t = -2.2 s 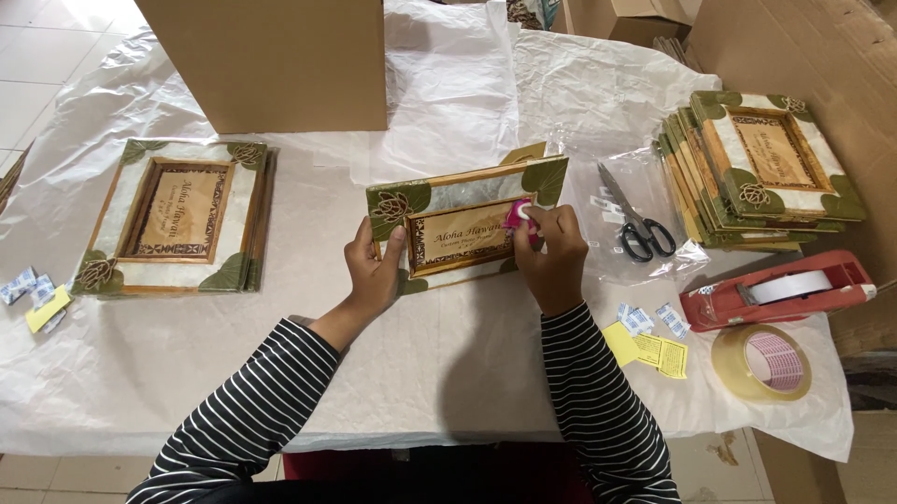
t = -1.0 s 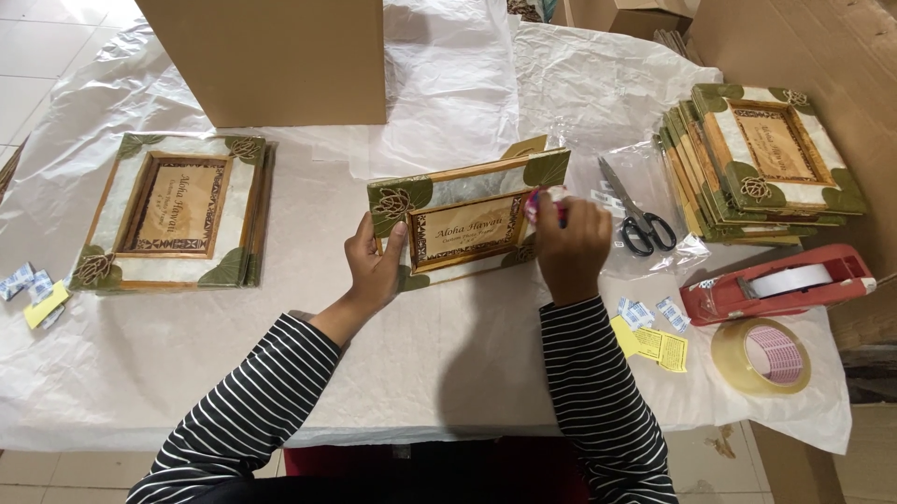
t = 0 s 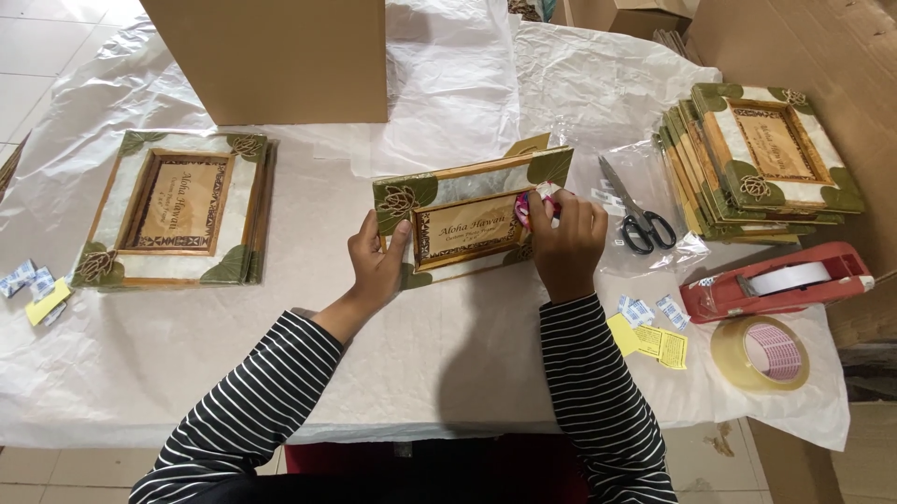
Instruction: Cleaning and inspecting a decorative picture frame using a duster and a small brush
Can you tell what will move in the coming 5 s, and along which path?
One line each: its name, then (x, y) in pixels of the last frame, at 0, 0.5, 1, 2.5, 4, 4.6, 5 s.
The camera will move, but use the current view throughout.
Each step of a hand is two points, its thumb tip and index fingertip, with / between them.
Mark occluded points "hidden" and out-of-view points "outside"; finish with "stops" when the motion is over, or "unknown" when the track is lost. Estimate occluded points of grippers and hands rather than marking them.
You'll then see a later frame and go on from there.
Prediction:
green and white decorative picture frame: (471, 225) (470, 222) (471, 225) (478, 229) (455, 217) stops
multicolored dusting cloth: (535, 207) (567, 197) (474, 225) (417, 253) (427, 283) (538, 227) (545, 216)
left hand: (409, 217)/(407, 222) (405, 221)/(404, 226) (404, 224)/(405, 222) (402, 244)/(412, 231) (401, 208)/(397, 200) (399, 206)/(395, 199) (406, 206)/(398, 196)
right hand: (549, 200)/(534, 193) (576, 190)/(567, 187) (497, 225)/(488, 218) (412, 285)/(401, 278) (426, 294)/(424, 297) (551, 233)/(555, 228) (544, 222)/(545, 215)

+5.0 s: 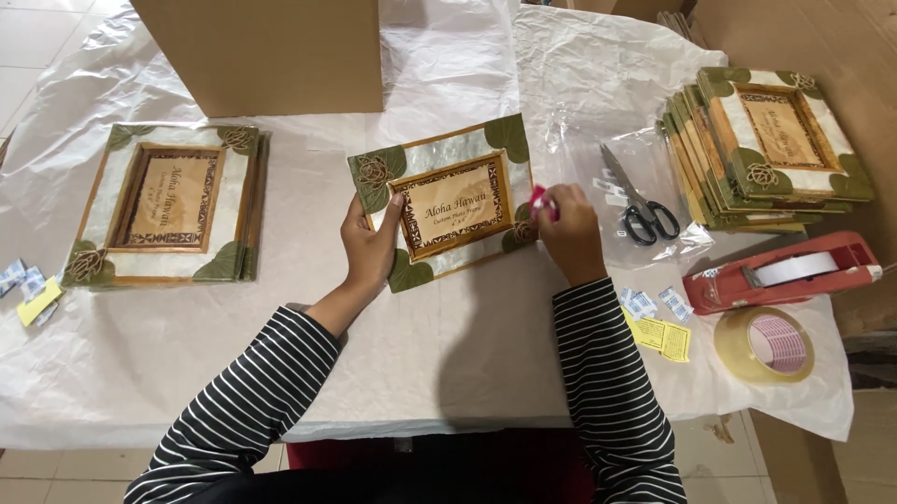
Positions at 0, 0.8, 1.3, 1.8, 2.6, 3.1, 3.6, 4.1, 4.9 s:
green and white decorative picture frame: (448, 206) (463, 217) (463, 225) (485, 234) (478, 229) (477, 227) stops
multicolored dusting cloth: (542, 206) (568, 186) (558, 168) (494, 204) (598, 171) (600, 176) (590, 179) (596, 181) (376, 180)
left hand: (399, 197)/(391, 186) (408, 215)/(394, 206) (416, 228)/(402, 221) (432, 249)/(397, 256) (422, 242)/(404, 238) (423, 241)/(400, 234) (420, 235)/(405, 232) (419, 235)/(405, 231) (407, 232)/(393, 223)
right hand: (542, 212)/(543, 205) (566, 184)/(572, 181) (523, 212)/(533, 183) (439, 280)/(452, 232) (560, 213)/(565, 188) (592, 200)/(586, 180) (597, 183)/(587, 171) (587, 206)/(604, 189) (381, 228)/(353, 214)

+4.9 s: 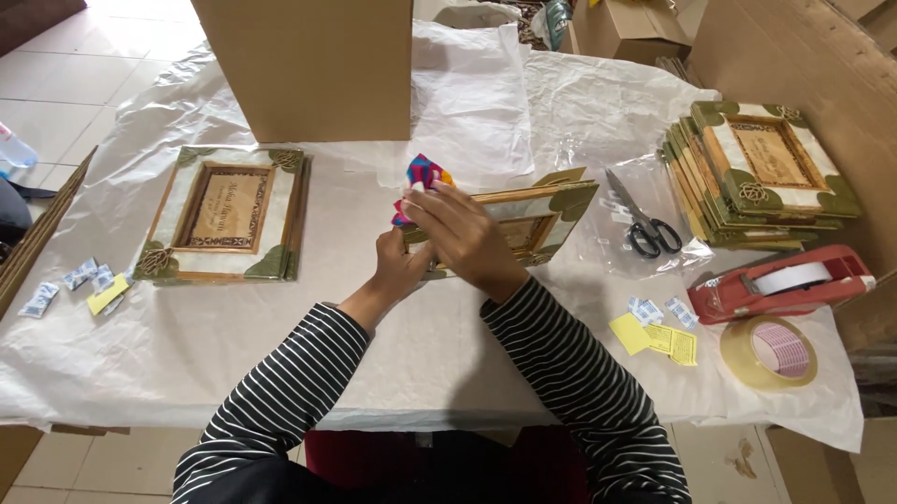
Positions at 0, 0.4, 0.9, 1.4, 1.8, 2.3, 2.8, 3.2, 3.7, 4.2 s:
green and white decorative picture frame: (499, 228) (490, 226) (491, 224) (483, 221) stops
multicolored dusting cloth: (422, 182) (509, 171) (410, 212) (445, 206) (560, 161) (568, 169) (581, 169) (464, 210) (452, 238) (479, 204)
left hand: (438, 238)/(426, 230) (442, 226)/(432, 220) (446, 227)/(431, 214) (441, 225)/(424, 210) stops
right hand: (424, 223)/(402, 209) (506, 199)/(497, 188) (421, 254)/(402, 250) (451, 238)/(444, 227) (552, 185)/(546, 167) (553, 189)/(550, 182) (566, 188)/(568, 183) (454, 248)/(450, 226) (446, 262)/(446, 266) (477, 226)/(473, 219)

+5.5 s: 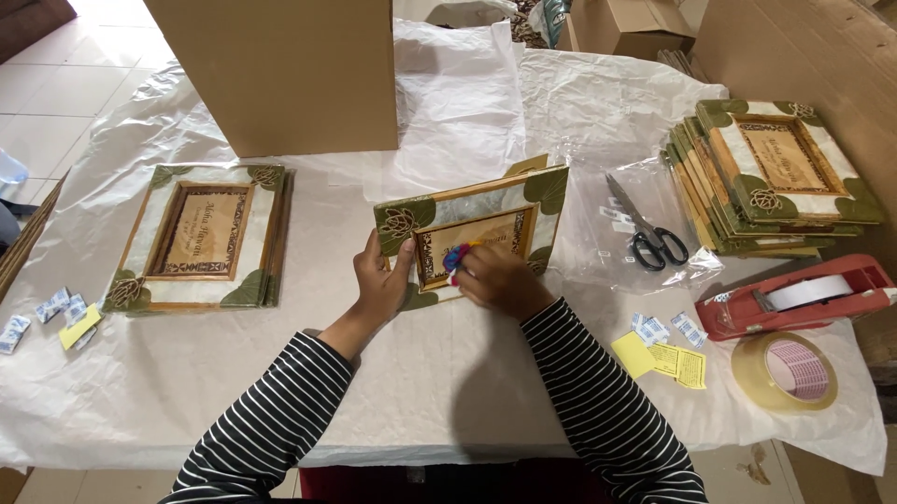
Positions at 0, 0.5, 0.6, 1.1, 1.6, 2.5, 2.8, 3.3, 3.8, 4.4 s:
multicolored dusting cloth: (457, 260) (482, 243) (469, 255) (518, 214) (489, 250) (479, 254) (499, 244) (470, 257) (514, 222) (485, 241)
right hand: (459, 275)/(465, 274) (481, 261)/(488, 256) (466, 273)/(472, 273) (523, 224)/(525, 219) (496, 261)/(496, 264) (495, 264)/(488, 260) (514, 253)/(509, 251) (476, 271)/(479, 272) (522, 234)/(523, 233) (483, 259)/(480, 258)

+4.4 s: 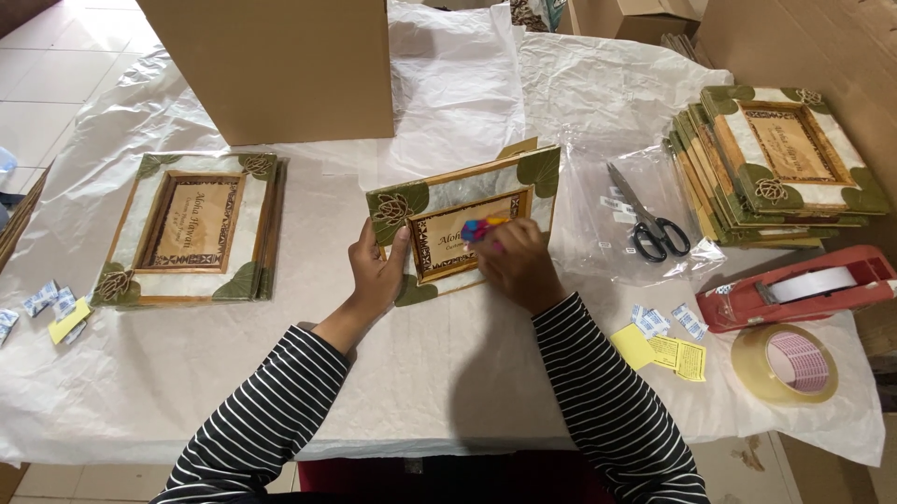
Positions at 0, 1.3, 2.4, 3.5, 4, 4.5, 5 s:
green and white decorative picture frame: (465, 227) (470, 227) (473, 230) (466, 230) (464, 229) (471, 231) (484, 240)
multicolored dusting cloth: (482, 232) (433, 250) (486, 225) (504, 209) (507, 226) (445, 263) (433, 263)
left hand: (404, 227)/(402, 211) (405, 234)/(402, 224) (412, 231)/(410, 218) (407, 228)/(406, 217) (403, 227)/(401, 210) (407, 231)/(405, 211) (417, 247)/(412, 242)
right hand: (480, 250)/(477, 249) (437, 280)/(423, 270) (514, 232)/(500, 215) (517, 211)/(511, 210) (512, 241)/(515, 240) (455, 275)/(452, 277) (437, 272)/(429, 270)

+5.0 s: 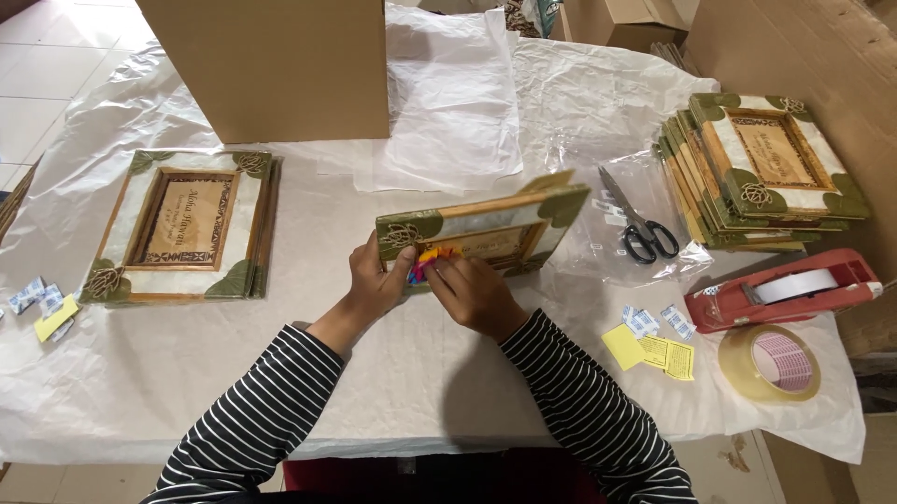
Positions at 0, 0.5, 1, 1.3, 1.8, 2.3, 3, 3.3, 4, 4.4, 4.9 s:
green and white decorative picture frame: (479, 239) (472, 233) (461, 228) stops
multicolored dusting cloth: (429, 262) (448, 234) (502, 207) (503, 216) (489, 237) (427, 266) (427, 235) (428, 229) (502, 223) (488, 257) (426, 283)
left hand: (413, 246)/(408, 241) (408, 238)/(406, 227) (398, 229)/(397, 212) (399, 228)/(397, 208) (397, 228)/(395, 207) (399, 231)/(397, 209) (400, 229)/(398, 209) (401, 230)/(399, 209) (403, 230)/(402, 214) (398, 229)/(396, 209) (399, 233)/(396, 210)
right hand: (432, 271)/(424, 269) (452, 245)/(438, 238) (514, 212)/(507, 204) (511, 230)/(513, 228) (494, 254)/(498, 251) (432, 292)/(425, 286) (420, 297)/(417, 254) (427, 277)/(429, 238) (519, 223)/(514, 214) (510, 254)/(507, 251) (437, 303)/(437, 279)

